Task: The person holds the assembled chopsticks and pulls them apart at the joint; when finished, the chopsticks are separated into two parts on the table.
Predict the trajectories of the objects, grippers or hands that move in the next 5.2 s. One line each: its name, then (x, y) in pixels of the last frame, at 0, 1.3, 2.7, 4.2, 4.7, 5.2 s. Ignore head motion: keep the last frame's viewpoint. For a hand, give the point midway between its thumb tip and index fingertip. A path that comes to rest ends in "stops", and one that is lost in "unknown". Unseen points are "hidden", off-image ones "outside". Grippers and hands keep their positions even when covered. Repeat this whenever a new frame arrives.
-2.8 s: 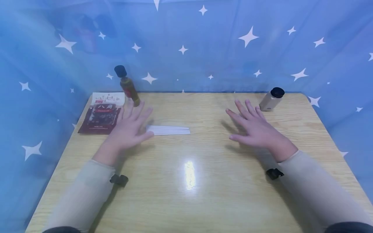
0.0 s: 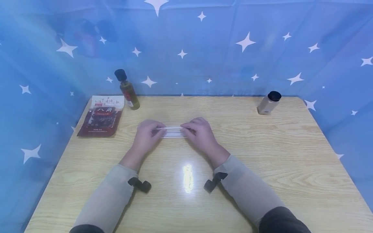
white paper strip: (171, 127) (212, 124) (219, 124) (219, 125) (216, 128) (210, 123)
left hand: (170, 129) (207, 123) (214, 125) (215, 126) (220, 129) (217, 127)
right hand: (186, 129) (227, 125) (234, 125) (232, 126) (224, 128) (228, 126)

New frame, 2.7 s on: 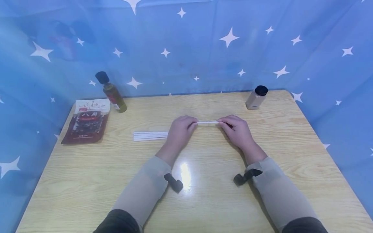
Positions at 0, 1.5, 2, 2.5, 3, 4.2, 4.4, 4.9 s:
white paper strip: (207, 122) (207, 123) (205, 126) (198, 122) (201, 124) stops
right hand: (223, 122) (221, 123) (212, 126) (217, 124) (220, 122) (224, 123) stops

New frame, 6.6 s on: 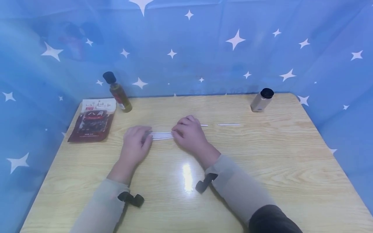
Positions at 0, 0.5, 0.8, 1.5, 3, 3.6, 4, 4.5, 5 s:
white paper strip: (161, 133) (158, 133) (159, 133) (158, 134) (168, 132) (192, 132) (206, 131) (220, 134) (219, 133)
left hand: (156, 133) (157, 133) (157, 134) (158, 134) (169, 131) (192, 131) (205, 131) (218, 133) (217, 134)
right hand: (177, 131) (170, 133) (170, 133) (169, 135) (179, 132) (202, 132) (215, 131) (228, 134) (226, 134)

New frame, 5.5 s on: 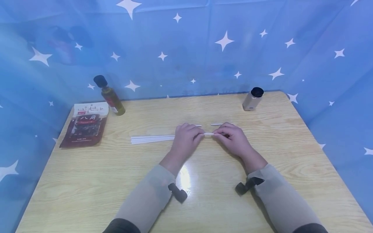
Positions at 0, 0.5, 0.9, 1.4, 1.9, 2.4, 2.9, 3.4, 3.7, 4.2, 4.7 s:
white paper strip: (209, 134) (202, 132) (204, 131) (202, 131) (203, 128) (202, 127) (187, 127) stops
white paper strip: (153, 137) (153, 137) (153, 137) (153, 137) (153, 137) (153, 137) (153, 137) (153, 137) (153, 137) (153, 137) (138, 137)
left hand: (210, 134) (207, 132) (207, 131) (206, 131) (205, 127) (203, 125) (202, 126) (182, 126) (168, 129) (143, 135) (144, 136)
right hand: (218, 134) (223, 130) (222, 130) (222, 128) (221, 127) (222, 125) (217, 125) (196, 125) (187, 127) (172, 133) (166, 135)

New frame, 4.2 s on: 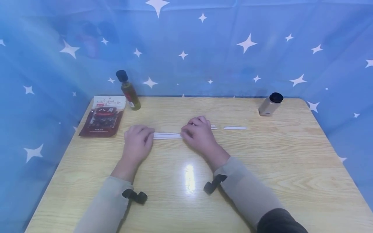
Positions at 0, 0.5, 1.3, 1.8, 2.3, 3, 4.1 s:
white paper strip: (167, 134) (164, 135) (163, 135) (161, 132) (163, 133) (172, 133) (201, 133)
left hand: (158, 132) (159, 133) (159, 133) (159, 131) (160, 132) (170, 132) (195, 132)
right hand: (186, 132) (180, 134) (182, 135) (182, 132) (179, 133) (188, 132) (213, 132)

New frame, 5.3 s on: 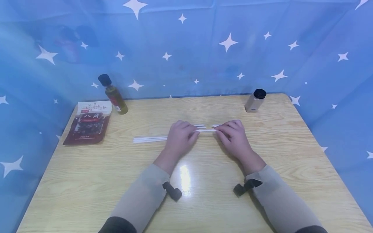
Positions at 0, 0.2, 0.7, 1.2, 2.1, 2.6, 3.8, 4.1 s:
left hand: (203, 131) (207, 131) (213, 131) (212, 132) (206, 129) stops

